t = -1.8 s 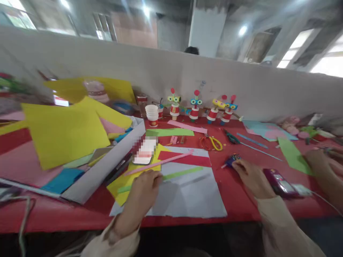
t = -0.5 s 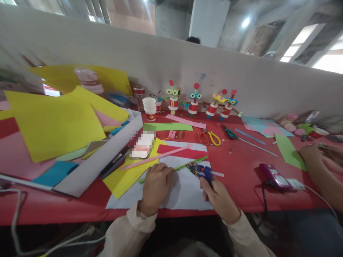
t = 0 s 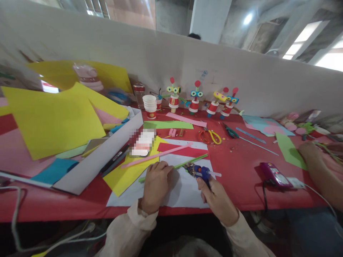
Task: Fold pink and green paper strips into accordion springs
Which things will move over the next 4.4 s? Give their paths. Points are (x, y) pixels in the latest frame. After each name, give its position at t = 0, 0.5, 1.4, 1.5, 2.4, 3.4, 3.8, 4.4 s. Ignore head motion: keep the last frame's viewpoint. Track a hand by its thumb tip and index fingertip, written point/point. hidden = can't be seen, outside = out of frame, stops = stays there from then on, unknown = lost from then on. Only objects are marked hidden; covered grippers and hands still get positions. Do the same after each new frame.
narrow green paper strip: (176, 167) (176, 167) (175, 167) (176, 166) (175, 167) (186, 174) (165, 177) (146, 161)
blue hot glue gun: (200, 171) (199, 169) (213, 162) (215, 161) (228, 158) (233, 157) stops
left hand: (170, 171)/(174, 170) (170, 171)/(174, 171) (171, 171)/(174, 170) (171, 171)/(174, 170) (170, 170)/(173, 170) (168, 177)/(174, 180) (151, 177)/(160, 180) (118, 168)/(126, 167)
right hand: (198, 179)/(199, 187) (196, 175)/(196, 181) (211, 166)/(208, 171) (213, 166)/(211, 170) (227, 161)/(226, 169) (196, 167)/(195, 169) (216, 170)/(216, 167) (210, 172)/(210, 172)

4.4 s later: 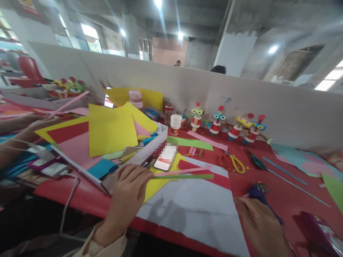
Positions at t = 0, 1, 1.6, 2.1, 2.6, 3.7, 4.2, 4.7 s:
narrow green paper strip: (173, 177) (225, 140) (200, 145) (260, 148) hidden (180, 141) (213, 124) (225, 137)
narrow pink paper strip: (182, 171) (178, 166) (177, 162) (210, 146) (180, 118) (176, 118) (172, 123) (175, 134)
left hand: (151, 178)/(156, 179) (190, 164)/(193, 165) (198, 169)/(200, 168) (188, 150)/(191, 154) (186, 144)/(185, 147) (188, 145)/(187, 146) (185, 142)/(187, 142) (194, 148)/(193, 151)
right hand: (234, 204)/(233, 205) (213, 161)/(210, 163) (204, 164)/(203, 168) (236, 157)/(237, 157) unknown

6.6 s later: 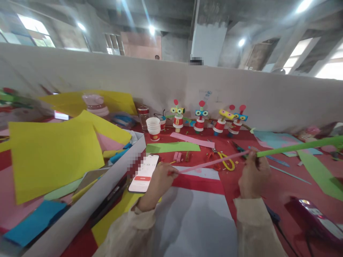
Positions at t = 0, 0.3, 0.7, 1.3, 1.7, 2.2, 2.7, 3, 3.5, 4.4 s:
narrow green paper strip: (300, 146) (220, 135) (204, 138) (203, 138) (204, 140) (198, 132) (209, 129) (184, 155) (181, 177) (181, 177)
narrow pink paper strip: (214, 161) (151, 150) (152, 155) (146, 155) (147, 155) (145, 159) (135, 162) (105, 170) (156, 157) (180, 159)
blue hot glue gun: (271, 214) (271, 214) (271, 214) (271, 214) (271, 214) (271, 214) (271, 214) (271, 214) (254, 194) (219, 218)
left hand: (178, 174)/(181, 175) (183, 168)/(181, 170) (188, 169)/(186, 170) (189, 174)/(185, 172) (188, 174)/(185, 171) (189, 172)/(187, 170) (183, 168)/(181, 167) (159, 155)/(157, 157) (185, 174)/(185, 173) (192, 199)/(193, 199)
right hand: (252, 152)/(246, 152) (202, 160)/(201, 166) (190, 166)/(192, 175) (190, 167)/(191, 175) (192, 167)/(190, 173) (190, 172)/(187, 171) (195, 170)/(194, 173) (198, 185)/(193, 184) (260, 205)/(259, 191) (221, 233)/(226, 245)

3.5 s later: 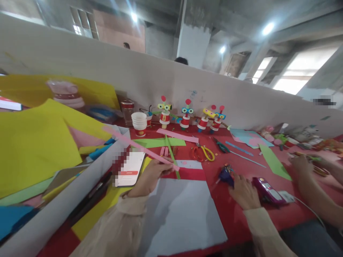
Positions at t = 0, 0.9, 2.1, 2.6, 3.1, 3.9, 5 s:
narrow green paper strip: (172, 155) (172, 155) (172, 155) (172, 155) (172, 155) (172, 155) (191, 127)
narrow pink paper strip: (144, 150) (167, 152) (167, 151) (167, 152) (168, 153) (122, 145) (125, 154)
blue hot glue gun: (228, 176) (201, 196) (198, 197) (198, 197) (213, 182) (226, 168) (227, 168)
left hand: (173, 164)/(172, 163) (179, 186)/(179, 186) (179, 187)/(179, 187) (178, 187)/(179, 187) (179, 188)/(180, 187) (164, 158)/(164, 159) (167, 155)/(166, 155)
right hand: (232, 185)/(232, 175) (202, 208)/(206, 218) (199, 206)/(202, 215) (199, 206)/(202, 211) unknown

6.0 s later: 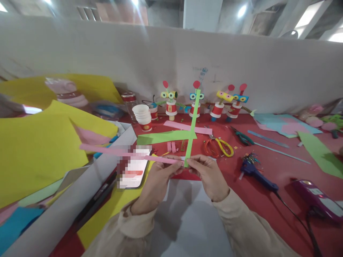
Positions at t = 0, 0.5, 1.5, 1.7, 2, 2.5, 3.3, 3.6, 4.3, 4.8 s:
narrow green paper strip: (192, 128) (192, 128) (187, 123) (187, 121) (187, 122) (189, 121) (187, 122) (189, 120) (186, 124) (177, 118)
narrow pink paper strip: (135, 156) (137, 156) (133, 156) (130, 157) (127, 161) (133, 161) (131, 161) (127, 162) (104, 165) (258, 173)
right hand: (188, 160)/(187, 161) (188, 161)/(187, 162) (192, 159)/(189, 159) (185, 165)/(183, 164) (185, 162)/(184, 164) (185, 163)/(184, 163) (186, 164)/(183, 164) (185, 164)/(184, 165) (183, 163)/(184, 165) (182, 168)/(180, 164)

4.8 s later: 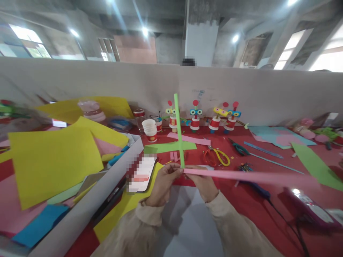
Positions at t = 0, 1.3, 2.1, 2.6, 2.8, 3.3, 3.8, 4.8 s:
narrow green paper strip: (180, 131) (157, 148) (152, 149) (151, 152) (148, 154) (123, 170) (239, 197) (216, 148)
narrow pink paper strip: (244, 176) (203, 146) (196, 142) (198, 135) (197, 135) (188, 138) (183, 135) (168, 150)
right hand: (183, 172)/(181, 169) (187, 166)/(186, 172) (188, 166)/(186, 169) (187, 167)/(185, 169) (187, 168)/(186, 170) (185, 170)/(187, 173) (183, 174)/(182, 172) (185, 167)/(185, 170)

